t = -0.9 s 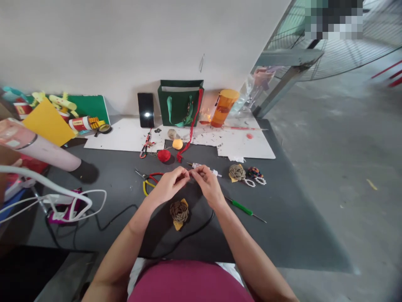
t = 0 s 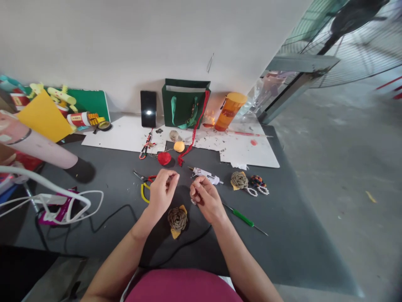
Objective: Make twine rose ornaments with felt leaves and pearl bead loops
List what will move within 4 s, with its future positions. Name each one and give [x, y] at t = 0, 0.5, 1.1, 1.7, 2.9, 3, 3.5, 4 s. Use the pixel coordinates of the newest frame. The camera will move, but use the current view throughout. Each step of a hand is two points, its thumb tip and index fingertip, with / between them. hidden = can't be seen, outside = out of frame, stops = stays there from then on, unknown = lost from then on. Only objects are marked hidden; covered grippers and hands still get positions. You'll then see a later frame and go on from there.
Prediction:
pearl bead loop: [194, 201] [187, 196] [179, 189] [183, 201] [177, 200] [178, 199] [182, 195] hidden
left hand: [177, 177]/[179, 182] [185, 182]/[187, 184] [173, 174]/[177, 178] [186, 184]/[188, 189] [180, 181]/[185, 187] stops
right hand: [195, 181]/[197, 186] [188, 185]/[189, 190] [194, 183]/[195, 187] [186, 181]/[188, 186] unknown

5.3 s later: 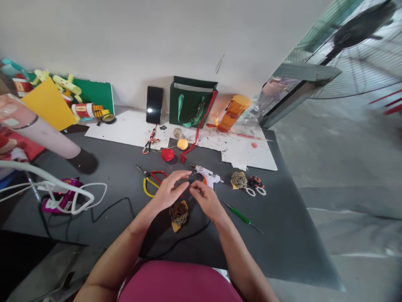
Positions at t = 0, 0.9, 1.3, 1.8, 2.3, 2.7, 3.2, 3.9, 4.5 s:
pearl bead loop: hidden hidden [186, 217] [164, 211] [143, 205] [136, 202] [133, 198] [132, 194] [133, 194]
red and yellow handled scissors: [150, 178] [150, 178] [150, 178] [150, 178] [148, 180] [151, 182] [181, 184] [164, 180] [164, 178]
left hand: [188, 182]/[190, 177] [177, 175]/[178, 175] [195, 199]/[195, 212] [177, 195]/[180, 201] [150, 190]/[153, 197] [141, 184]/[146, 186] [140, 176]/[145, 176] stops
right hand: [188, 187]/[189, 193] [209, 190]/[208, 197] [196, 206]/[194, 212] [184, 213]/[180, 216] [157, 190]/[158, 186] [164, 186]/[156, 177] [172, 188]/[171, 181] [149, 180]/[158, 187] [149, 176]/[156, 184]

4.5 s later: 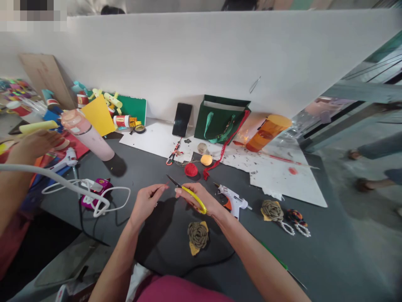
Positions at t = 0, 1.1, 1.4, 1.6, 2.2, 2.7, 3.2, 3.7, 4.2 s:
pearl bead loop: [155, 204] [157, 206] [155, 208] [156, 207] [158, 213] [191, 231] [217, 227] [238, 223] [227, 223]
red and yellow handled scissors: [188, 194] [167, 186] [173, 186] stops
left hand: [165, 188]/[169, 188] [158, 188]/[162, 188] [157, 189]/[162, 188] [159, 190]/[164, 189] [165, 192]/[169, 193] [202, 207]/[204, 213] [231, 223]/[232, 225] [205, 234]/[200, 222] [210, 243]/[204, 230]
right hand: [174, 189]/[178, 198] [175, 184]/[173, 183] [190, 196]/[190, 194] [197, 183]/[196, 185] [262, 135]/[261, 139] [200, 210]/[194, 199] [241, 217]/[236, 221] [235, 205]/[231, 207] [233, 212]/[228, 214]

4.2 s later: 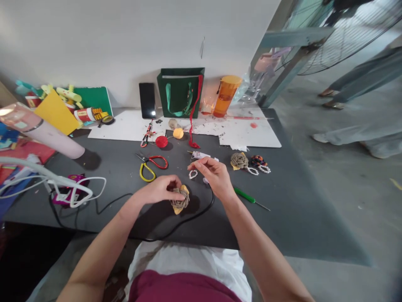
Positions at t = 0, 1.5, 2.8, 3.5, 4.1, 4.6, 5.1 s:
twine rose with yellow leaves: [180, 198] [180, 176] [180, 185] [178, 174] [177, 163] [184, 168] [181, 172]
pearl bead loop: [193, 174] hidden [194, 172] [194, 170] [194, 168] [180, 189] [177, 191]
left hand: [185, 197]/[180, 190] [190, 177]/[188, 177] [182, 186]/[178, 180] [176, 159]/[187, 174] [180, 165]/[180, 163] [188, 171]/[188, 172] [182, 168]/[183, 171]
right hand: [195, 163]/[193, 167] [185, 171]/[183, 176] [197, 164]/[198, 169] [185, 171]/[186, 176] [178, 188]/[181, 192] [187, 171]/[185, 173] [191, 167]/[191, 172]

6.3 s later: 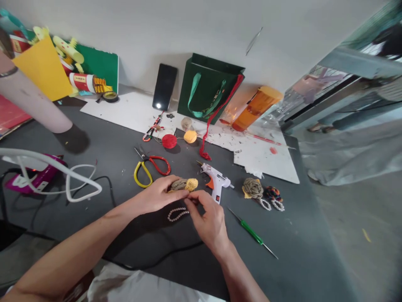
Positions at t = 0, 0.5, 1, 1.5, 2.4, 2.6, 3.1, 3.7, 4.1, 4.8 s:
pearl bead loop: [178, 215] [178, 214] [178, 215] [177, 215] [177, 215] [177, 215] [177, 215] [177, 215] [182, 214] [172, 204]
left hand: [190, 192]/[185, 191] [191, 196]/[199, 179] [185, 186]/[190, 166] [187, 189]/[182, 175] [181, 181]/[183, 172] [186, 185]/[185, 175] [188, 188]/[187, 179] [188, 187]/[187, 178] [188, 179]/[185, 175] [185, 183]/[188, 180]
right hand: [188, 198]/[185, 203] [191, 195]/[189, 200] [188, 196]/[190, 202] [186, 197]/[187, 200] [192, 192]/[192, 196] [189, 193]/[190, 196] [189, 193]/[190, 196] [189, 193]/[190, 196] [195, 192]/[194, 196] [203, 172]/[206, 174]

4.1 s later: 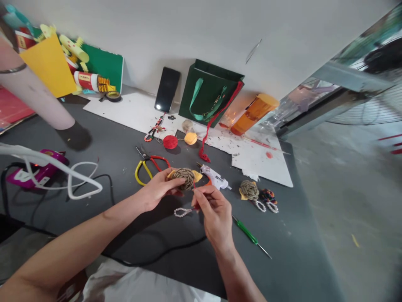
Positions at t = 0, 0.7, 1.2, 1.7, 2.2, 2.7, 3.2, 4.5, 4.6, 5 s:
twine rose with yellow leaves: [183, 179] [184, 185] [187, 191] [185, 191] [192, 200] [189, 191] [186, 191] [186, 189] [185, 193] [186, 189]
pearl bead loop: [182, 212] [173, 201] [177, 207] [175, 206] [182, 204] [190, 202] [199, 200] [205, 206] [207, 204] [201, 193]
left hand: [189, 179]/[186, 175] [188, 181]/[189, 179] [194, 189]/[188, 188] [194, 192]/[186, 189] [196, 202]/[191, 195] [191, 195]/[192, 187] [194, 192]/[192, 185] [190, 197]/[191, 187] [188, 200]/[190, 190] [183, 192]/[192, 189]
right hand: [196, 191]/[195, 195] [204, 171]/[207, 174] [197, 162]/[200, 164] [189, 164]/[191, 167] [201, 165]/[201, 168] [215, 175]/[213, 178] [219, 176]/[216, 180] [216, 177]/[217, 182] [218, 177]/[219, 181] [241, 176]/[238, 181]

